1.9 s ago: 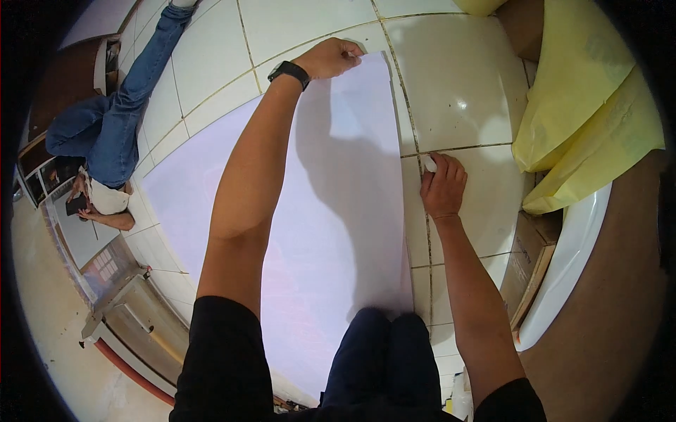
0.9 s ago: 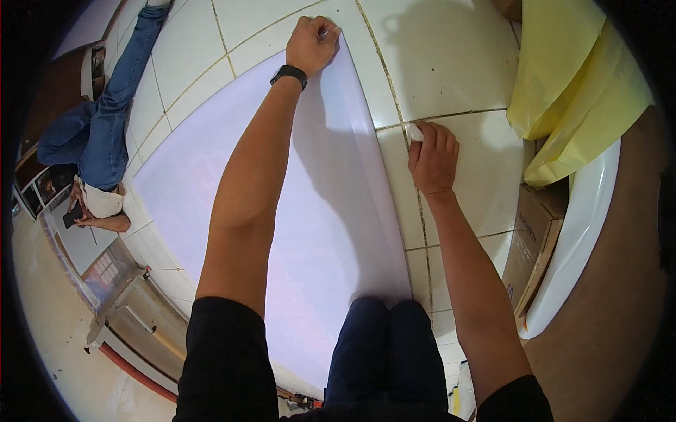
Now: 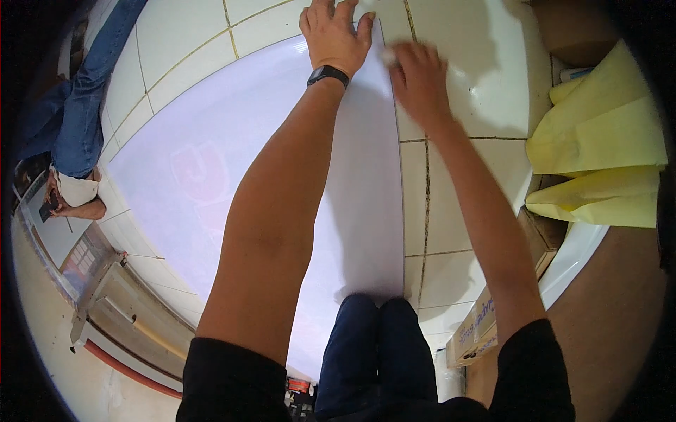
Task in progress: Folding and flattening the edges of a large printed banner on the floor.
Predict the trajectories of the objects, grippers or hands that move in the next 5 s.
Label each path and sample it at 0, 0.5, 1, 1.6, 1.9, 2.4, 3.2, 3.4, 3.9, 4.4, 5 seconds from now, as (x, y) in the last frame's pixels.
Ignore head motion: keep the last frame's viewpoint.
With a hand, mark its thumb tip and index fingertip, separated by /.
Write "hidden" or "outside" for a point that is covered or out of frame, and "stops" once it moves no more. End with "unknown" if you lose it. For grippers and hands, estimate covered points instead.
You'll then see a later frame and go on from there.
small white glue bottle: (389, 55) (388, 26) (382, 23) hidden hidden hidden hidden (93, 409) (207, 416) outside (298, 421)
left hand: (366, 12)/outside (370, 22)/(355, 4) (371, 22)/(357, 4) (312, 281)/(295, 259) outside outside unknown
right hand: (393, 74)/(390, 59) (382, 32)/(384, 17) (384, 32)/(383, 15) unknown

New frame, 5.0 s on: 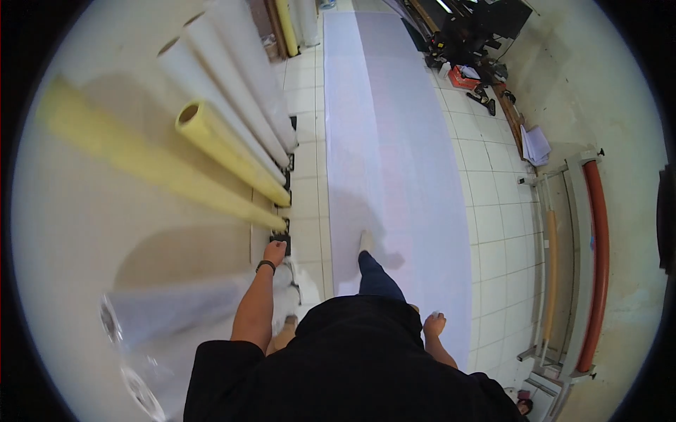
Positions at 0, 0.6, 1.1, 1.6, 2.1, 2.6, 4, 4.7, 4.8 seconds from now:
small white glue bottle: (436, 315) (442, 154) (427, 135) (430, 99) (419, 80) (415, 71) (407, 43) (397, 24) (396, 23)
left hand: (285, 243)/(284, 248) (298, 237)/(294, 243) (307, 110)/(305, 119) (300, 98)/(298, 106) (300, 108)/(299, 112) (294, 60)/(294, 67) (314, 34)/(312, 40) stops
right hand: (433, 313)/(437, 312) (436, 151)/(442, 152) (421, 134)/(429, 135) (425, 97)/(433, 100) (413, 79)/(419, 82) (411, 69)/(417, 72) (404, 42)/(408, 45) (394, 23)/(399, 26) (392, 22)/(398, 24)

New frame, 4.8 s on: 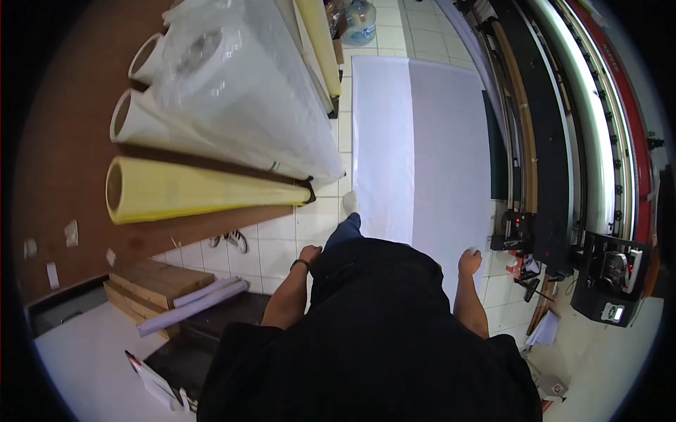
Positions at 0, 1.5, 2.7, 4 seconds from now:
small white glue bottle: (472, 251) (470, 187) (470, 68) (455, 4)
left hand: (322, 250)/(318, 254) (336, 108)/(335, 118) (338, 81)/(338, 88) (419, 67)/(421, 76)
right hand: (468, 250)/(474, 251) (466, 181)/(470, 188) (464, 65)/(470, 70) (449, 5)/(452, 4)

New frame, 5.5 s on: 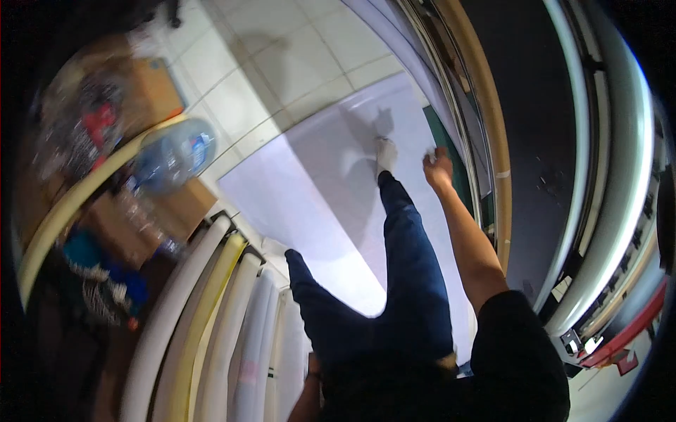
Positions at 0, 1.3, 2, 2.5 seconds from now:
small white glue bottle: (432, 156) (428, 128) (433, 147) (444, 178)
left hand: (319, 344)/(316, 339) (367, 192)/(362, 192) (386, 232)/(381, 229) (411, 225)/(405, 222)
right hand: (425, 155)/(432, 151) (426, 129)/(430, 129) (433, 148)/(436, 148) (442, 180)/(446, 179)

